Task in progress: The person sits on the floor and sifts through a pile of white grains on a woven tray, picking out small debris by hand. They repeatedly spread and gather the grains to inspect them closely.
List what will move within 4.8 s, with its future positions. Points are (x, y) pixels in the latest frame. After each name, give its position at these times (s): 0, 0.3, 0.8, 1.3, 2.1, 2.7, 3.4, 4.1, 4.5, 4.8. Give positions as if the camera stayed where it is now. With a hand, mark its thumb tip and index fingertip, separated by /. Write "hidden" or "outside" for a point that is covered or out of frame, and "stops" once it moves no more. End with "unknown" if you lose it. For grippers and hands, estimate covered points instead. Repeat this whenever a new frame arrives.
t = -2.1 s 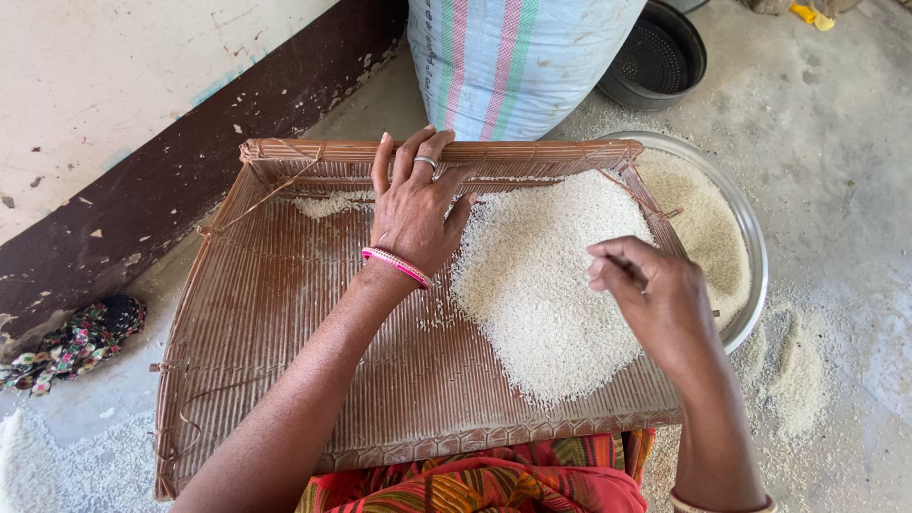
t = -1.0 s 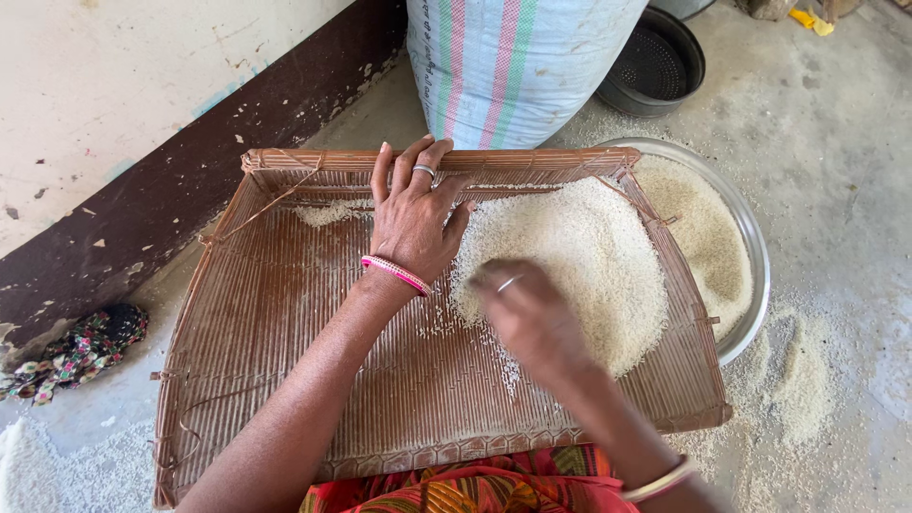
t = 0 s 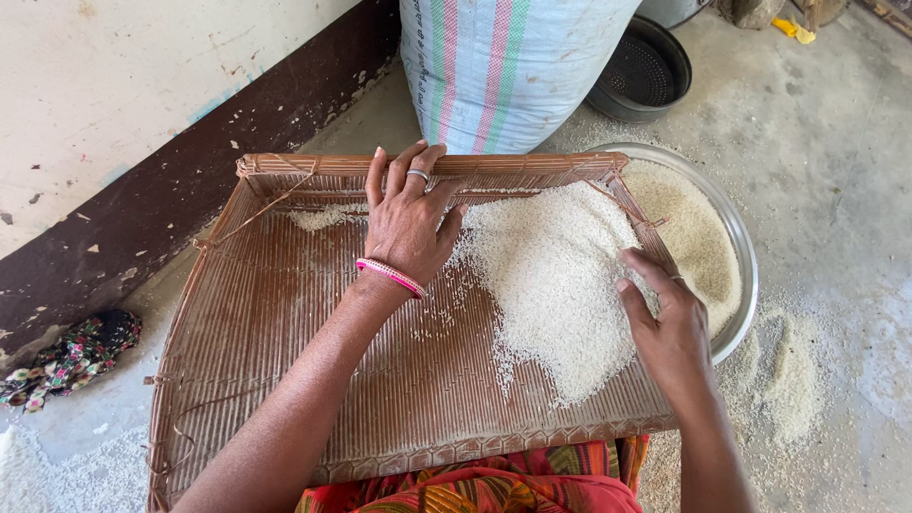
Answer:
pile of white grains: (559, 282) (552, 281) (531, 289) (521, 296) (537, 259) stops
left hand: (462, 208)/(458, 187) (463, 208)/(458, 186) (460, 209)/(457, 188) (452, 208)/(457, 190) (454, 210)/(456, 190) (448, 205)/(463, 189) (430, 210)/(502, 212) (427, 211)/(510, 217) (432, 210)/(513, 217) (422, 200)/(513, 210)
right hand: (619, 286)/(621, 260) (603, 272)/(601, 240) (567, 261)/(555, 241) (544, 223)/(540, 215) (478, 300)/(477, 283) (475, 295)/(476, 281) (479, 290)/(477, 270) (507, 298)/(495, 289) (510, 300)/(511, 288) (538, 291)/(534, 278)

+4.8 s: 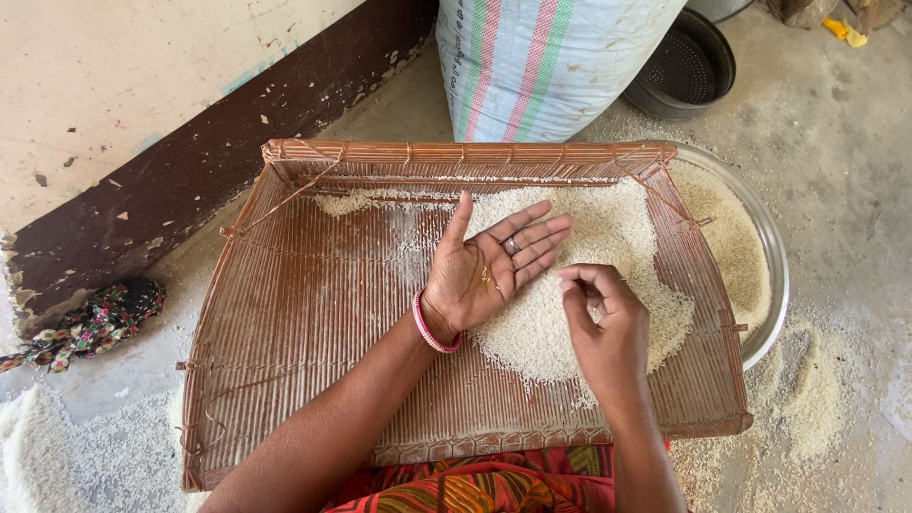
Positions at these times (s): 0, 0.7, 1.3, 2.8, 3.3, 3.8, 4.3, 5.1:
left hand: (458, 188)/(550, 204) (464, 168)/(576, 176) (478, 197)/(553, 203) (571, 300)/(557, 293) (549, 266)/(555, 273) (527, 252)/(539, 281) (546, 272)/(555, 280) (541, 280)/(548, 283)
right hand: (568, 289)/(564, 275) (596, 270)/(547, 234) (670, 264)/(604, 210) (655, 264)/(590, 226) (555, 279)/(560, 261) (541, 285)/(544, 269) (559, 286)/(563, 268) (563, 278)/(565, 277)

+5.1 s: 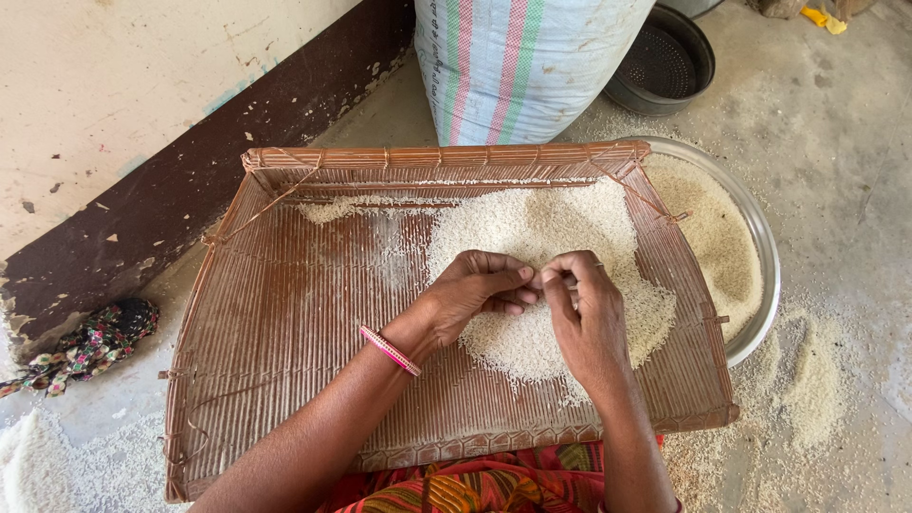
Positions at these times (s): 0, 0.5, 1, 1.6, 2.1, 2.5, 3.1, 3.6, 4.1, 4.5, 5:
pile of white grains: (549, 271) (549, 271) (549, 271) (529, 269) (541, 271) (551, 270) stops
left hand: (526, 276)/(534, 279) (479, 220)/(494, 225) (442, 199)/(454, 199) (455, 202)/(462, 205) (454, 205)/(463, 205) (455, 207)/(464, 206) (451, 203)/(463, 206) (457, 203)/(470, 206) stops
right hand: (547, 273)/(549, 272) (659, 254)/(648, 275) (577, 329)/(613, 281) (528, 288)/(563, 224) (540, 316)/(522, 303) (512, 323)/(472, 310) (423, 345)/(432, 302) (560, 271)/(558, 260) (576, 274)/(574, 262) (581, 277)/(583, 265) (579, 281)/(580, 272)

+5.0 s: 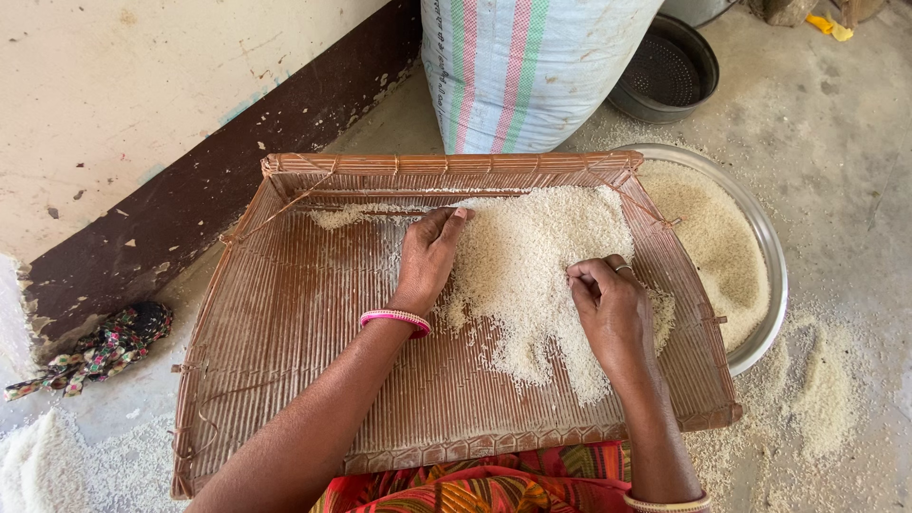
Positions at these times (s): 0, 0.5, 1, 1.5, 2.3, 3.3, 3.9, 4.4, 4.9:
pile of white grains: (547, 279) (546, 280) (546, 281) (547, 278) (546, 264) (548, 273) (545, 273) (536, 269) (535, 265)
left hand: (460, 212)/(470, 218) (459, 214)/(469, 218) (459, 213)/(469, 218) (440, 200)/(464, 214) (441, 197)/(466, 215) (440, 198)/(465, 212) (441, 197)/(465, 214) (439, 200)/(463, 211) (433, 197)/(455, 206)
right hand: (575, 286)/(576, 277) (582, 291)/(578, 279) (606, 303)/(600, 291) (618, 323)/(580, 365) (515, 303)/(511, 291) (842, 255)/(814, 258) (507, 246)/(489, 269) (625, 230)/(619, 218) (507, 227)/(564, 197)

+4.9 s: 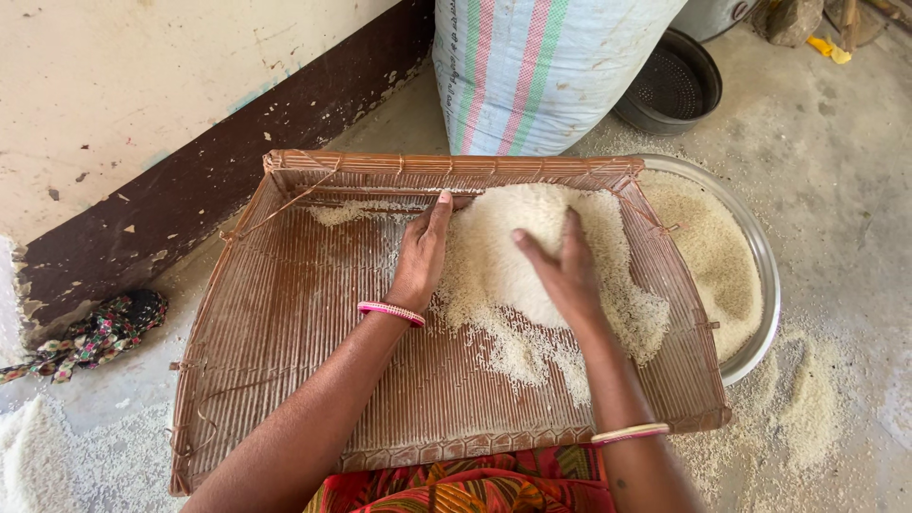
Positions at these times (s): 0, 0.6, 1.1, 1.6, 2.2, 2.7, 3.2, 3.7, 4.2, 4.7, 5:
pile of white grains: (542, 271) (527, 282) (525, 289) (523, 293) (525, 291) (534, 290) (535, 286) (527, 289) stops
left hand: (446, 198)/(464, 208) (440, 197)/(422, 219) stops
right hand: (516, 232)/(573, 205) (535, 316)/(508, 291) (615, 261)/(597, 215) (574, 309)/(568, 302) (542, 306)/(541, 300) outside (539, 328)/(518, 345) (593, 235)/(600, 214) (545, 295)/(538, 281) (532, 314)/(532, 300) (532, 310)/(535, 301)

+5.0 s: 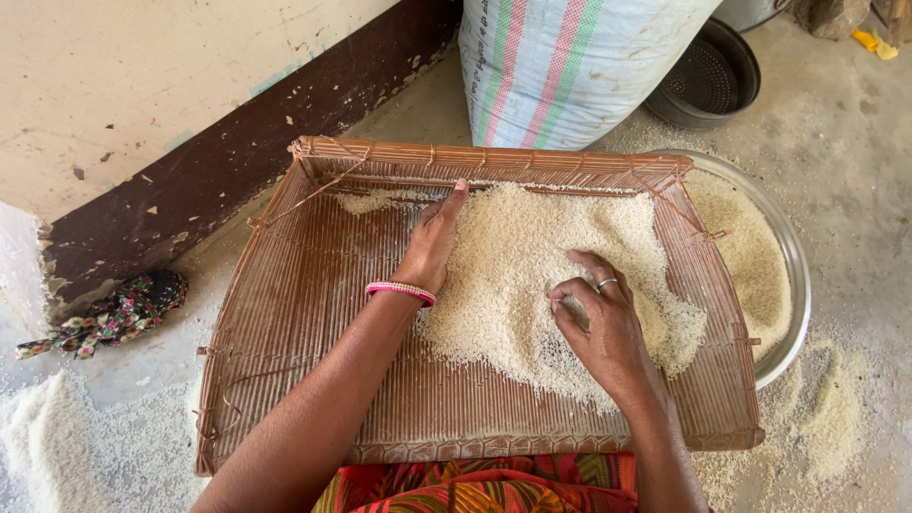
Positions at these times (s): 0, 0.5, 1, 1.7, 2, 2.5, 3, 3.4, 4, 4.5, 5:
left hand: (462, 188)/(441, 209) (462, 189)/(439, 210) (460, 190)/(439, 210) (461, 187)/(434, 208) (461, 188)/(441, 208) (461, 188)/(436, 206) (466, 189)/(449, 201) (464, 190)/(457, 197) (468, 192)/(458, 200) (467, 196)/(459, 203) (471, 186)/(448, 201)
right hand: (553, 310)/(557, 301) (555, 313)/(558, 302) (583, 307)/(586, 297) (674, 296)/(674, 287) (567, 273)/(630, 234) (479, 248)/(515, 208) (562, 301)/(531, 278) (653, 236)/(650, 219) (605, 228)/(603, 214) (612, 236)/(608, 229) (608, 279)/(594, 267)

